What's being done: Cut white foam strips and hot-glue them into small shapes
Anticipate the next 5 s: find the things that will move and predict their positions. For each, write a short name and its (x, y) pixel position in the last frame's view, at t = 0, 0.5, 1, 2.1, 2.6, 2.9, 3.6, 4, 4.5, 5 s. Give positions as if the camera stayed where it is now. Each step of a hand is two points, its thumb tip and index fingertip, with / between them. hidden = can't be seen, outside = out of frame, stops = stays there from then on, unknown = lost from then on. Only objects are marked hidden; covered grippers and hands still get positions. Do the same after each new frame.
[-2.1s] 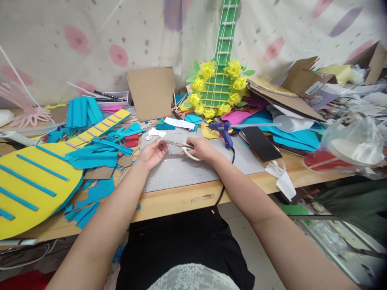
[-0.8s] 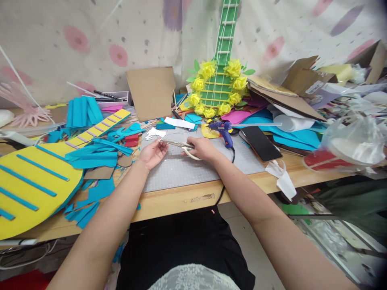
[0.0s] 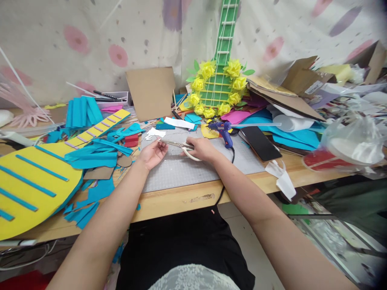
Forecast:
white-handled scissors: (183, 147) (183, 147) (184, 146) (184, 147) (183, 147) (183, 147) (183, 147) (182, 147) (190, 141) (188, 141)
right hand: (182, 152)/(188, 147) (183, 152)/(188, 148) (183, 151)/(188, 147) (183, 152)/(189, 148) (182, 152)/(188, 148) (182, 152)/(188, 147) (182, 153)/(188, 149) (182, 153)/(188, 150) (188, 145)/(195, 143) (192, 146)/(193, 139)

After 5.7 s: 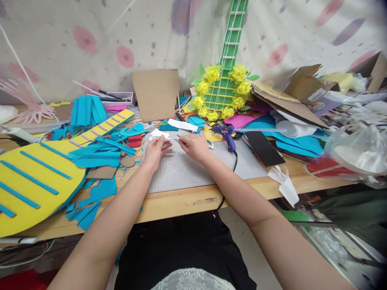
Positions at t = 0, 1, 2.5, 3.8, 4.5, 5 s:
white-handled scissors: (184, 140) (184, 140) (192, 145) (181, 145) stops
right hand: (179, 141)/(179, 143) (187, 135)/(188, 138) (197, 151)/(198, 142) (179, 154)/(183, 144) (176, 155)/(182, 145) (178, 150)/(183, 147)

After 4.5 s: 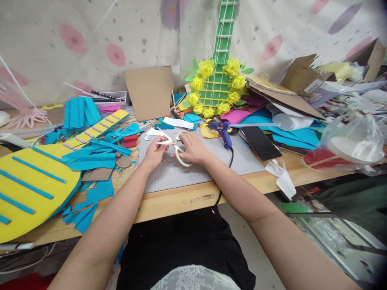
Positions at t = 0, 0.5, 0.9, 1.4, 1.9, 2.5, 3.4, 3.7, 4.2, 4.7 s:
white-handled scissors: (175, 144) (175, 143) (186, 133) (188, 132) (187, 133) (188, 133) (188, 134) (187, 134) (190, 130) (186, 135)
small white foam strip: (166, 143) (165, 140) (163, 139) (131, 122) hidden hidden hidden hidden hidden hidden
small white foam strip: hidden hidden hidden hidden hidden hidden (144, 138) (142, 137) (172, 142) (176, 139)
left hand: (170, 142)/(167, 145) (168, 141)/(166, 144) (165, 137)/(168, 140) (135, 125)/(134, 124) (146, 141)/(147, 142) (136, 133)/(138, 130) (141, 142)/(141, 136) (140, 142)/(142, 139) (170, 149)/(168, 145) (180, 142)/(177, 137)
right hand: (172, 153)/(178, 143) (174, 149)/(179, 146) (183, 138)/(188, 140) (186, 138)/(190, 139) (185, 139)/(188, 140) (185, 139)/(188, 140) (185, 139)/(188, 140) (184, 140)/(189, 140) (177, 138)/(184, 136) (176, 137)/(179, 137)

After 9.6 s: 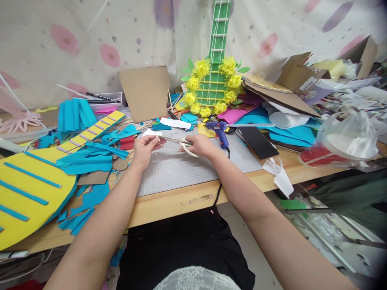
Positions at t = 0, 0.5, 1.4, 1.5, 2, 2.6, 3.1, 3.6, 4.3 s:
white-handled scissors: (181, 143) (182, 142) (188, 132) stops
left hand: (161, 138)/(158, 138) (160, 136)/(158, 137) (146, 129)/(144, 131) (144, 129)/(140, 130) (146, 139)/(140, 135) (142, 142)/(140, 137) (139, 140)/(141, 137) (140, 139)/(141, 136) (142, 133)/(140, 126)
right hand: (179, 149)/(187, 147) (178, 147)/(187, 146) (183, 139)/(190, 140) stops

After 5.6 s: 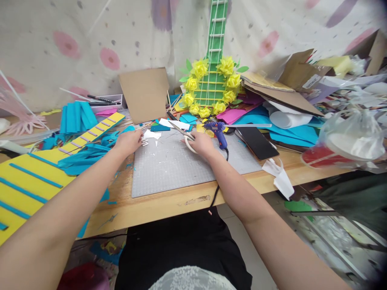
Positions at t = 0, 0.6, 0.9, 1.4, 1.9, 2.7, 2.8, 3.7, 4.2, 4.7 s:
white-handled scissors: (185, 135) (184, 136) (182, 135) (174, 145) (172, 146) (171, 146) (172, 146) (184, 133) stops
small white foam strip: hidden (141, 133) (149, 129) (164, 143) (163, 145) (161, 143) (162, 143) (149, 133) (148, 130) hidden
left hand: (141, 141)/(143, 138) (140, 138)/(142, 132) (150, 132)/(149, 130) (166, 145)/(165, 143) (162, 147)/(164, 144) (163, 144)/(164, 144) (163, 144)/(163, 144) (150, 131)/(151, 133) (148, 132)/(146, 131) (140, 133)/(141, 132)
right hand: (182, 139)/(189, 140) (181, 139)/(189, 140) (178, 142)/(186, 141) (171, 154)/(176, 144) (168, 158)/(175, 144) (169, 152)/(175, 146) (170, 152)/(175, 146) (181, 139)/(185, 139) stops

